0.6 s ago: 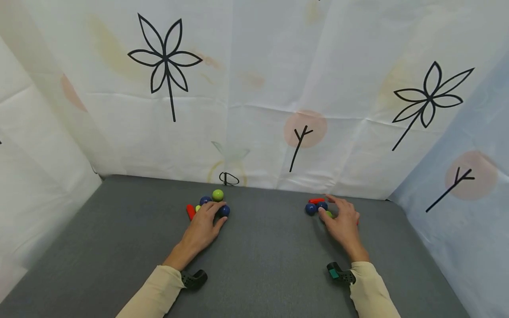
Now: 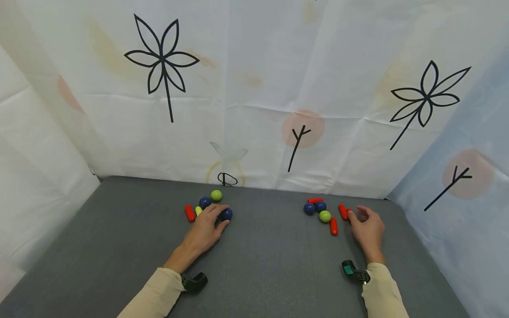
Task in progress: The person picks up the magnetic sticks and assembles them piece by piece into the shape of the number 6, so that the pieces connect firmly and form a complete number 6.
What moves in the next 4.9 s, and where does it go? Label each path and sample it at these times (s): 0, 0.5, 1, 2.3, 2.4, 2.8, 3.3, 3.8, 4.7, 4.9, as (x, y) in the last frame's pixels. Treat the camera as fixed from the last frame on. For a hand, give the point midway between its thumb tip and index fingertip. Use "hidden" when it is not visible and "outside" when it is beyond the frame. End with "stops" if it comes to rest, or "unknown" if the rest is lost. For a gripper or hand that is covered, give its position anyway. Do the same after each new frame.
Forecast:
red magnetic stick: (354, 217) (354, 215) (333, 200) (251, 218) stops
right hand: (355, 211) (356, 217) (331, 202) (247, 219) stops

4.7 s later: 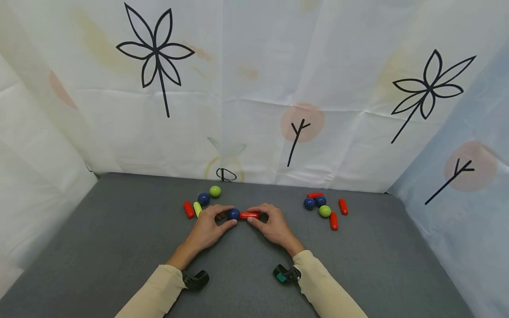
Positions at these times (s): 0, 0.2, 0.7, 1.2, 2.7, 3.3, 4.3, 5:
lime green magnetic ball: (324, 211) (324, 211) (324, 211) (324, 211) (301, 210) (271, 215) (266, 217) (266, 216)
right hand: (246, 216) (246, 216) (252, 211) (289, 198) (299, 212) (269, 218) (265, 220) (264, 219)

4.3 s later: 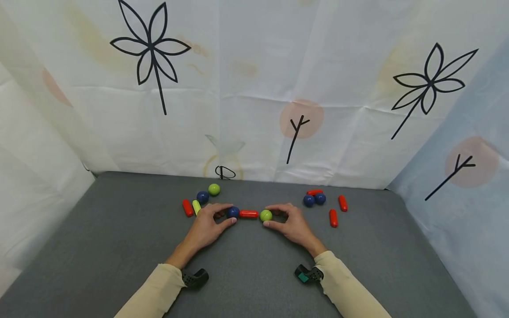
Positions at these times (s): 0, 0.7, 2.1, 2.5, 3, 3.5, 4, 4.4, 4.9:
dark blue magnetic ball: (234, 212) (234, 213) (239, 205) (241, 195) (242, 188) stops
red magnetic stick: (249, 214) (250, 215) (254, 207) (255, 197) (255, 189) stops
lime green magnetic ball: (266, 216) (266, 215) (268, 207) (269, 197) (269, 189) stops
left hand: (233, 215) (233, 215) (239, 206) (241, 195) (241, 188) stops
right hand: (264, 218) (264, 217) (266, 209) (267, 198) (267, 191) stops

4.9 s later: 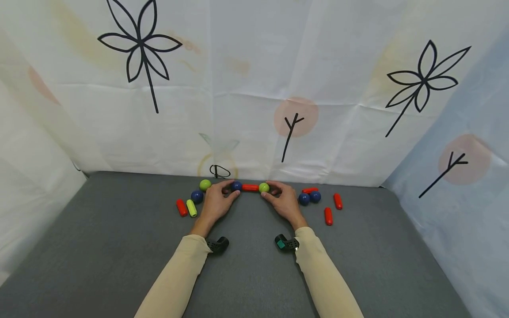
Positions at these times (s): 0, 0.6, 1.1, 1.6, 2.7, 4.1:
red magnetic stick: (181, 208) (181, 208) (181, 208) hidden (181, 206) (234, 197)
left hand: (236, 186) (235, 186) (236, 184) (202, 179) (182, 206) (234, 198)

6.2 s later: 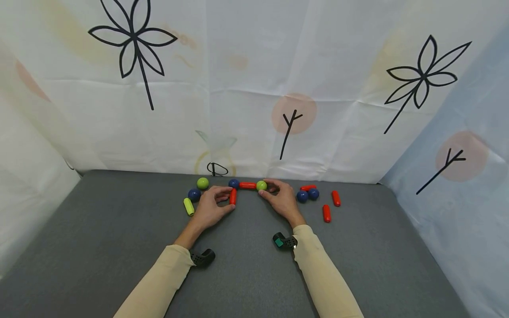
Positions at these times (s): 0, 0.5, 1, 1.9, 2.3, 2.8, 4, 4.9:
dark blue magnetic ball: (194, 194) (194, 194) (194, 194) (195, 195) (195, 195) (206, 191) (230, 209) (231, 209)
left hand: (232, 199) (232, 199) (232, 199) (205, 181) (194, 193) (205, 192) (233, 207) (235, 206)

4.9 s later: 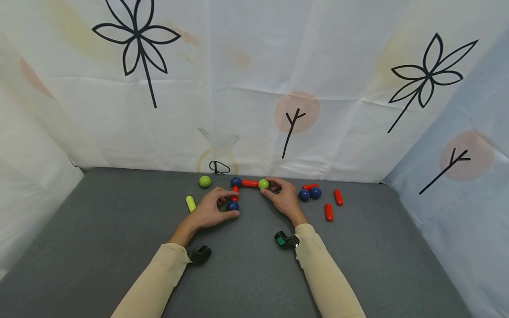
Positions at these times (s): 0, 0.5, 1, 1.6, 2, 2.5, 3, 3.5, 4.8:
left hand: (237, 204) (230, 185) (233, 181) (233, 181) (233, 181) (233, 179) (236, 188) stops

